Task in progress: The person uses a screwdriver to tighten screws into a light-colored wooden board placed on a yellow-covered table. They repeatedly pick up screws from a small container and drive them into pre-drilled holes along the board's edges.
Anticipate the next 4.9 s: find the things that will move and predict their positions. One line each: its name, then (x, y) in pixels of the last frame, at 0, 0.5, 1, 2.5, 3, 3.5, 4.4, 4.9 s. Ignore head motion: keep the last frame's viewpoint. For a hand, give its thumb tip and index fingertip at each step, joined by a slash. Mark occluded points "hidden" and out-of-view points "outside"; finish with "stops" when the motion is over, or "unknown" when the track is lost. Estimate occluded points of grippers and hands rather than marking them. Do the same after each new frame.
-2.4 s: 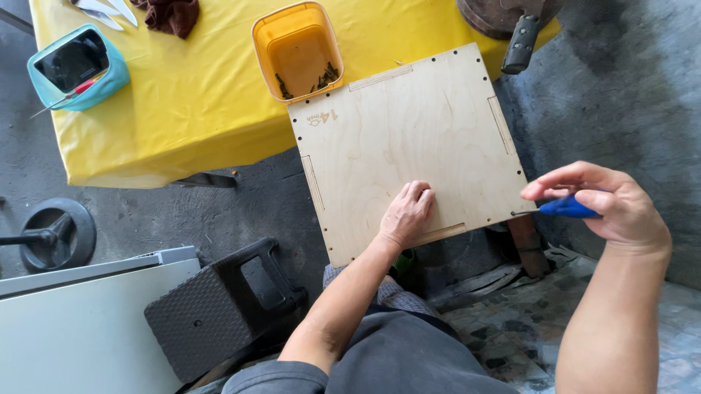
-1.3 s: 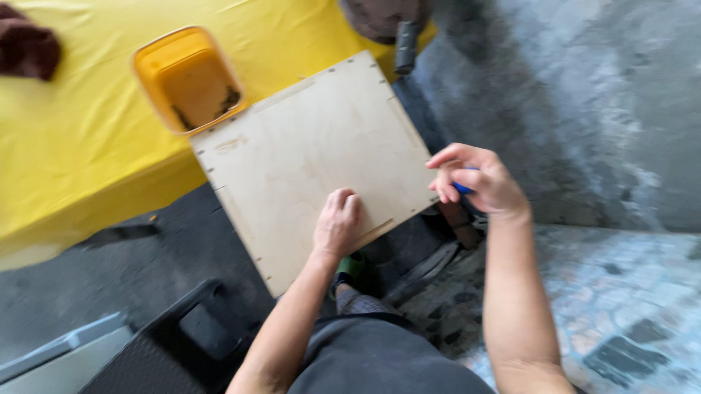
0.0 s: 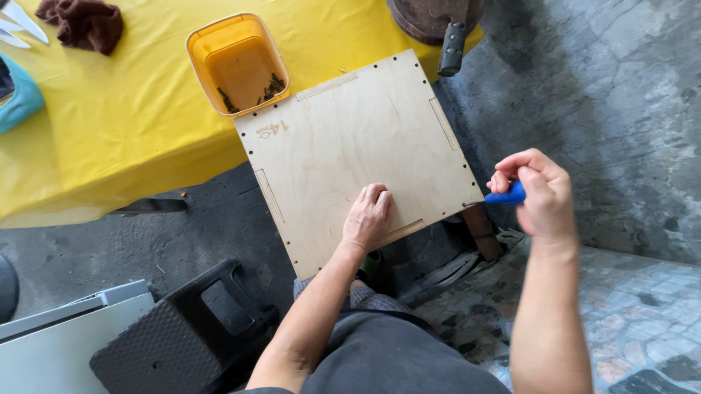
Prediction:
right hand: (519, 166)/(503, 164) (525, 162)/(514, 164) (525, 164)/(512, 158) (540, 162)/(523, 165) (524, 189)/(501, 179) (524, 166)/(509, 167) (522, 166)/(513, 166) (538, 174)/(523, 177)

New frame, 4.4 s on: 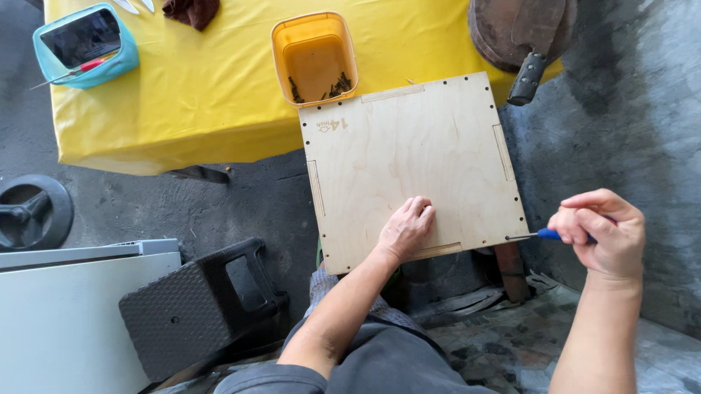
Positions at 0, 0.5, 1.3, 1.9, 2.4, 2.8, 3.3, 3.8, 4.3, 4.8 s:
blue screwdriver with red cap: (551, 233) (551, 240) (543, 245) (545, 241) (553, 241) (554, 241) (547, 244) (557, 242) (498, 204) (476, 204)
left hand: (429, 219)/(430, 214) (426, 218)/(428, 214) (425, 214)/(425, 210) (423, 215)/(423, 211) (421, 213)/(421, 210) (420, 213)/(420, 210) (419, 214)/(419, 209) (419, 212)/(418, 208) (411, 173)/(409, 164) (355, 101)/(345, 95)
right hand: (580, 212)/(570, 210) (596, 224)/(579, 223) (564, 236)/(548, 231) (593, 217)/(571, 216) (620, 218)/(600, 214) (610, 213)/(593, 212) (585, 214)/(576, 213) (593, 204)/(583, 207) (528, 170)/(519, 172) (513, 189)/(501, 189)

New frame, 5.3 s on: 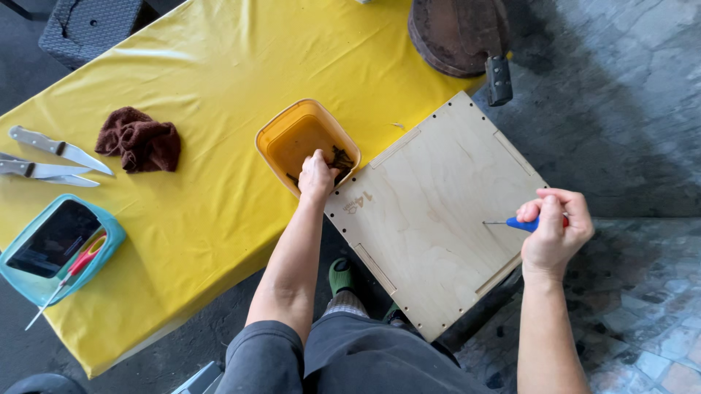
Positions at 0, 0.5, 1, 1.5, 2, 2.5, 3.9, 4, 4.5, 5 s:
blue screwdriver with red cap: (521, 223) (534, 229) (611, 272) (627, 299) (628, 291) (620, 269) (601, 248) (597, 250) (598, 240) (600, 250)
small dark screw: hidden hidden (455, 239) (513, 232) hidden hidden (547, 252) (549, 253) stops
left hand: (336, 172)/(326, 161) (332, 160)/(331, 156) (448, 237)/(448, 235) (510, 234)/(512, 230) (507, 238)/(512, 234) (515, 243)/(526, 234) (454, 237)/(453, 223) stops
right hand: (551, 196)/(539, 198) (567, 204)/(558, 204) (679, 253)/(668, 256) (690, 283)/(679, 287) (686, 272)/(680, 273) (667, 244)/(653, 250) (648, 217)/(635, 223) (632, 219)/(618, 226) (630, 225)/(620, 210) (610, 225)/(627, 234)

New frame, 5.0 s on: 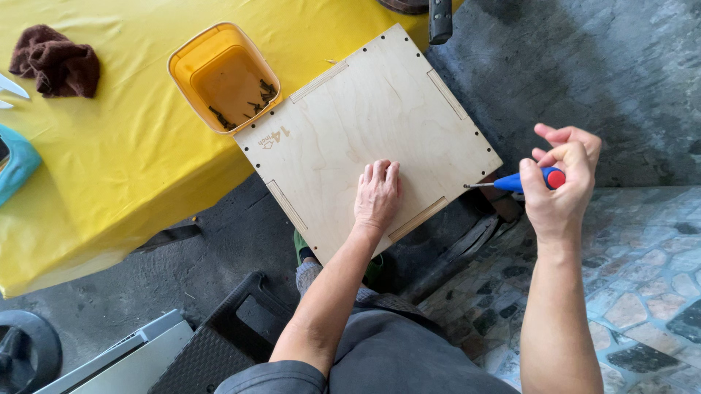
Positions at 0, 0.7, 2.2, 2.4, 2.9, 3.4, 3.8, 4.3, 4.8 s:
blue screwdriver with red cap: (512, 183) (502, 169) (499, 167) (504, 164) (511, 173) (509, 170) (507, 173) (505, 175) (502, 176)
right hand: (524, 155)/(541, 165) (506, 166)/(524, 142) (516, 146)/(504, 141) (534, 146)/(516, 138) (524, 145)/(536, 147) (538, 137)/(521, 141) (526, 151)/(511, 151) (520, 148)/(509, 145) (521, 151)/(504, 142)

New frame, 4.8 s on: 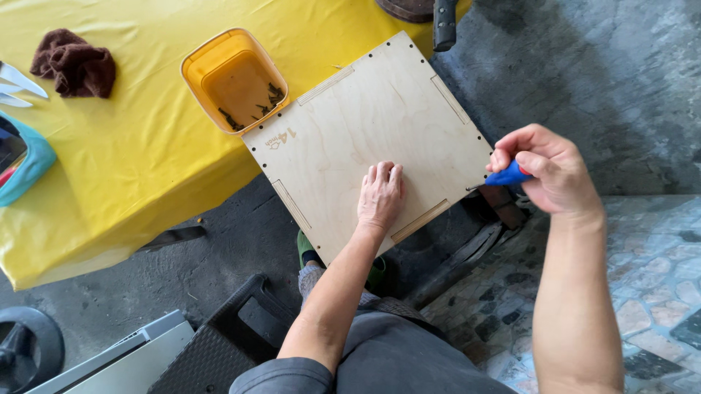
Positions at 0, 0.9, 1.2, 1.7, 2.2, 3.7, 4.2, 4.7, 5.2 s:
right hand: (521, 153)/(505, 144) (534, 132)/(510, 133) (520, 144)/(507, 130) (561, 122)/(553, 126) (511, 170)/(507, 149) (499, 168)/(484, 155) (517, 160)/(496, 153) (527, 143)/(516, 149) (507, 173)/(491, 149)

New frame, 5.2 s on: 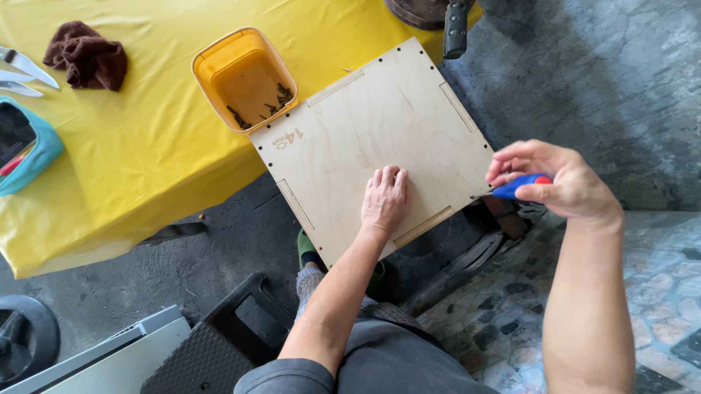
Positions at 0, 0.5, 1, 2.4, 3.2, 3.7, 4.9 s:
blue screwdriver with red cap: (510, 189) (511, 184) (509, 179) (518, 188) (512, 178) (512, 183) (489, 183)
right hand: (516, 182)/(501, 158) (545, 143)/(535, 151) (521, 158)/(500, 146) (574, 154)/(545, 159) (526, 152)/(505, 157) (560, 145)/(534, 156) (488, 154)/(475, 152)

